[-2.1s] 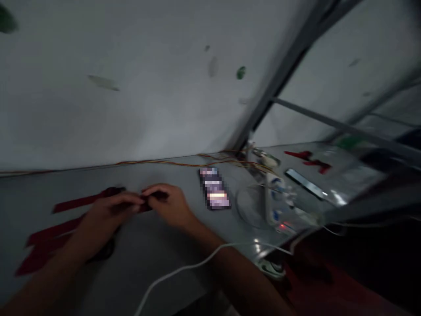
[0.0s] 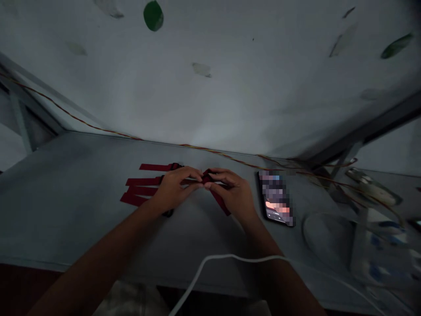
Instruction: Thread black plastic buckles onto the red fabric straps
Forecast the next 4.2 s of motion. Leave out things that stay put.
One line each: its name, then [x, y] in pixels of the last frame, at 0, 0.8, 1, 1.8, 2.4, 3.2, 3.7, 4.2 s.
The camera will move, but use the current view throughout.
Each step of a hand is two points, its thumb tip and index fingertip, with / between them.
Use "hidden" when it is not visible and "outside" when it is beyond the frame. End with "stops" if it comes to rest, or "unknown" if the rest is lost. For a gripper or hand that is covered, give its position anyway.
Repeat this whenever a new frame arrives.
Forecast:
red fabric strap: [217, 195] [217, 193] [216, 194] [216, 198] [212, 180] [213, 181] [242, 186] [200, 191]
black plastic buckle: [205, 178] [207, 176] [205, 177] [200, 181] [205, 181] [203, 187] [208, 195] [213, 188]
black plastic buckle: [209, 173] [213, 172] [212, 173] [207, 176] [213, 175] [235, 164] [259, 157] [229, 165]
left hand: [204, 183]/[202, 181] [202, 180]/[205, 180] [201, 180]/[202, 182] [205, 185]/[197, 183] [204, 182]/[198, 184] [202, 188]/[200, 185] [208, 195]/[204, 192] unknown
right hand: [205, 184]/[208, 177] [210, 180]/[211, 178] [209, 181]/[209, 181] [205, 186]/[204, 184] [212, 175]/[210, 173] [235, 164]/[233, 166] [259, 158]/[251, 155] [230, 166]/[226, 164]

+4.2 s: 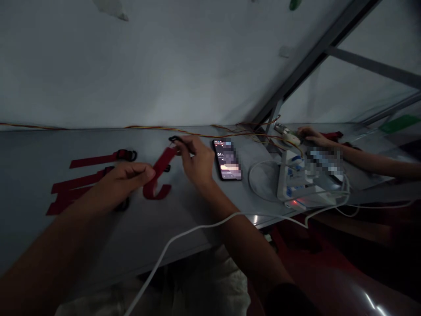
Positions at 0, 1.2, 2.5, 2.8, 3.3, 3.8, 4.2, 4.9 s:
red fabric strap: [155, 174] [123, 212] [117, 210] stops
red fabric strap: [62, 207] [62, 207] [147, 180] [154, 192] [159, 182] [137, 160] [144, 180] [154, 184]
black plastic buckle: [167, 168] [168, 171] hidden hidden hidden [185, 158] stops
black plastic buckle: [176, 140] [193, 155] stops
black plastic buckle: hidden [129, 194] [151, 162] [151, 165] [147, 159] [151, 162] [152, 157] [155, 169]
black plastic buckle: hidden [118, 195] [143, 161] [145, 166] [143, 162] [134, 157] [144, 157] [149, 171]
right hand: [179, 140]/[176, 140] [155, 169]/[149, 168] [153, 161]/[154, 154] [151, 170]/[153, 164] [147, 168]/[147, 164] [152, 165]/[145, 162] [154, 158]/[153, 153] [152, 174]/[154, 166]

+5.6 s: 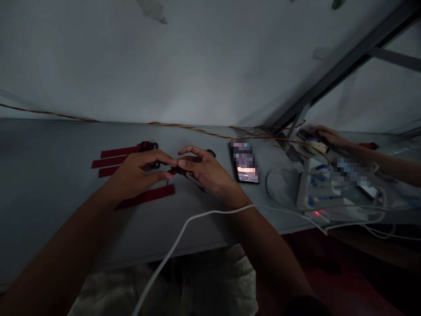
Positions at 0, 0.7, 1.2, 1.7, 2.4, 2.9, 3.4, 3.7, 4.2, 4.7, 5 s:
red fabric strap: [187, 176] [185, 168] [183, 167] [185, 177] [187, 171] [238, 124] [165, 189] [149, 189] [132, 187] [105, 184] [105, 184]
red fabric strap: [110, 172] [110, 172] [110, 172] [110, 172] [110, 172] [110, 172] [110, 172] [110, 172] [110, 172] [159, 168] [165, 170]
black plastic buckle: [180, 169] [186, 148] [193, 142] [209, 154] stops
black plastic buckle: [174, 169] [174, 167] [167, 171] [164, 170] [170, 165] [206, 177] [218, 170] stops
black plastic buckle: hidden hidden hidden hidden hidden [148, 164] [148, 164] [148, 164] [148, 164] [160, 164] [172, 151]
black plastic buckle: hidden hidden hidden hidden hidden [155, 162] [155, 162] [155, 162] [155, 162] [171, 165] [173, 157]
left hand: [175, 177]/[175, 165] [174, 166]/[172, 164] [168, 167]/[166, 166] [164, 165]/[162, 166] [172, 162]/[168, 160] [207, 172]/[208, 166] [119, 179]/[116, 171] [149, 191]/[142, 159] [105, 184]/[128, 169] [158, 165]/[163, 156] [168, 150]/[168, 144]
right hand: [177, 163]/[180, 155] [189, 144]/[191, 146] [191, 141]/[197, 147] [207, 145]/[209, 139] [185, 156]/[178, 155] [247, 121]/[239, 114] [168, 171]/[165, 171] [173, 186]/[177, 180] [168, 169]/[164, 171] [163, 170]/[159, 162] [173, 153]/[170, 148]

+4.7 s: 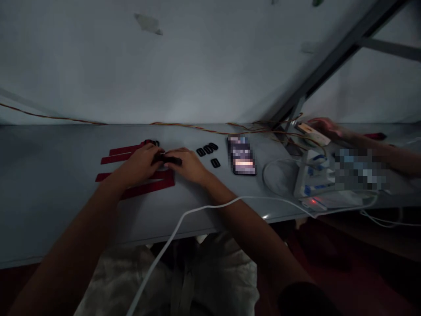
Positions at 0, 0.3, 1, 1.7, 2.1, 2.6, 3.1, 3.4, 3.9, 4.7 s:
red fabric strap: [160, 159] [163, 157] [169, 169] [178, 161] [172, 161] [177, 159] [179, 162] [178, 158] [183, 159] [181, 150]
black plastic buckle: [162, 158] [171, 144] [173, 155] [170, 149] [175, 147] [179, 146] [177, 155] stops
black plastic buckle: [172, 160] [173, 152] [180, 159] [175, 149] [180, 149] [184, 146] [182, 151] [182, 151] [180, 150] [195, 137]
left hand: [160, 160]/[165, 152] [169, 145]/[169, 140] [173, 151]/[170, 154] [168, 150]/[171, 143] [171, 156]/[176, 142] [176, 156]/[180, 146] [173, 155]/[177, 154] [181, 165]/[175, 158] [182, 164]/[172, 158] [175, 154]/[169, 155]
right hand: [165, 164]/[161, 157] [172, 146]/[170, 143] [174, 150]/[179, 150] [173, 152]/[179, 151] [179, 147]/[181, 143] [183, 142]/[185, 139] [178, 152]/[181, 145] [180, 147]/[183, 148] [177, 151]/[177, 145] [190, 136]/[193, 140]

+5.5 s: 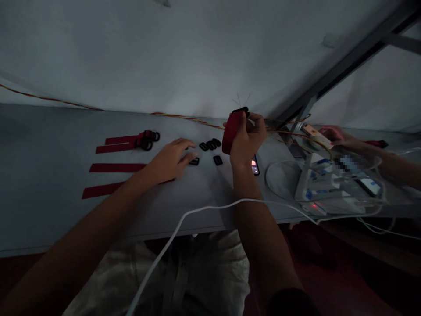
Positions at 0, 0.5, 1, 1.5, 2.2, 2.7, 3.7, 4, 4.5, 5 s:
red fabric strap: [231, 129] [191, 146] [144, 171] [114, 160] stops
red fabric strap: [117, 147] [117, 147] [117, 147] [132, 145] [179, 148] [178, 167] [184, 163] [190, 164] [196, 159] [196, 162]
black plastic buckle: [195, 161] [202, 155] stops
black plastic buckle: [243, 111] [213, 121] [218, 128] hidden hidden hidden hidden hidden hidden hidden
black plastic buckle: [141, 142] [141, 142] [141, 142] [140, 146] [184, 135] [181, 145] [180, 141] [181, 146] [184, 147] [182, 151]
black plastic buckle: [147, 145] [147, 145] [147, 145] [148, 149] [187, 143] [187, 153] [185, 142] stops
left hand: [200, 153]/[198, 151] [196, 139]/[190, 160] [137, 171]/[128, 180] [135, 149]/[138, 136] [176, 136]/[179, 135] [177, 143]/[175, 147] [179, 146]/[182, 136] [178, 147]/[182, 144] [183, 152]/[179, 153] [186, 157]/[178, 150]
right hand: [242, 113]/[236, 113] [213, 121]/[213, 122] [219, 124]/[219, 127] [200, 136]/[198, 132] [187, 134]/[186, 127] [183, 146]/[180, 141] [186, 143]/[182, 135] [185, 146]/[186, 135] [186, 142]/[192, 139] [185, 141]/[187, 139]

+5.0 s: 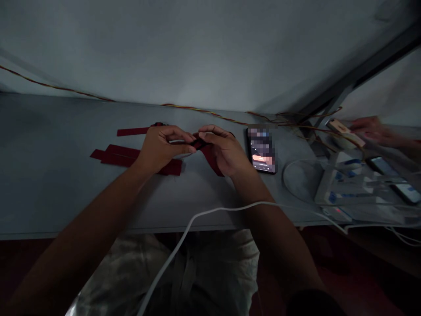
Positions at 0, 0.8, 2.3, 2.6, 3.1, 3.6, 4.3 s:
red fabric strap: [210, 157] [207, 152] [195, 145] [193, 176] [154, 157] [156, 153] [156, 153]
red fabric strap: [133, 132] [133, 132] [133, 132] [133, 132] [133, 132] [160, 139] [197, 149]
black plastic buckle: [201, 138] [212, 123] [203, 125] [199, 128] [222, 133] hidden hidden
black plastic buckle: [158, 126] [158, 126] [158, 126] [158, 126] [158, 126] [173, 126] [202, 128]
black plastic buckle: [167, 129] [167, 129] [167, 129] [167, 129] [167, 129] [181, 131] [206, 136]
left hand: [200, 151]/[191, 143] [200, 147]/[200, 145] [199, 146]/[190, 165] [212, 152]/[206, 168] [177, 161]/[167, 168] unknown
right hand: [199, 134]/[202, 131] [212, 122]/[214, 121] [211, 127]/[207, 122] [204, 133]/[202, 124] [223, 130]/[218, 130] [213, 128]/[210, 124] [206, 124]/[204, 124]

